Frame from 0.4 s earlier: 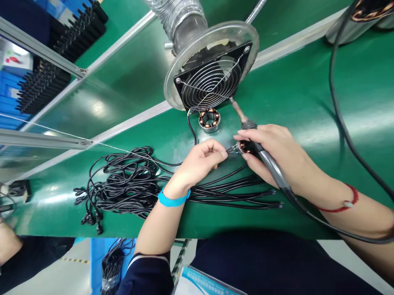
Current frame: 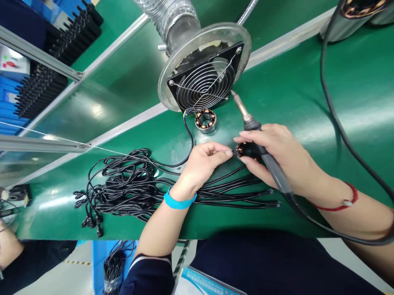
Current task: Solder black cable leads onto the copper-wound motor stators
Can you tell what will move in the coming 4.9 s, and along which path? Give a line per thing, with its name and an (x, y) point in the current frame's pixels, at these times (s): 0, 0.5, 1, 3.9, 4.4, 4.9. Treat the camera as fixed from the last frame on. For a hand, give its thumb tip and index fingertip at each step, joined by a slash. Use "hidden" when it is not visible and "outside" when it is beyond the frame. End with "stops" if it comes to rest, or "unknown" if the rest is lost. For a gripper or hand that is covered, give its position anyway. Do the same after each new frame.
soldering iron: (261, 149) (260, 142) (304, 149) hidden hidden (272, 135)
copper-wound stator with black cable: (244, 151) (242, 150) (207, 144) (133, 94) (122, 96) (105, 100)
thin silver solder wire: (111, 151) (111, 151) (111, 151) hidden hidden (121, 161)
left hand: (246, 151)/(228, 154) (231, 151)/(232, 158) (202, 138)/(204, 127) (86, 95)/(89, 104) (125, 96)/(123, 97) (199, 169)/(194, 172)
right hand: (241, 155)/(232, 140) (245, 144)/(238, 129) (271, 141)/(271, 117) unknown

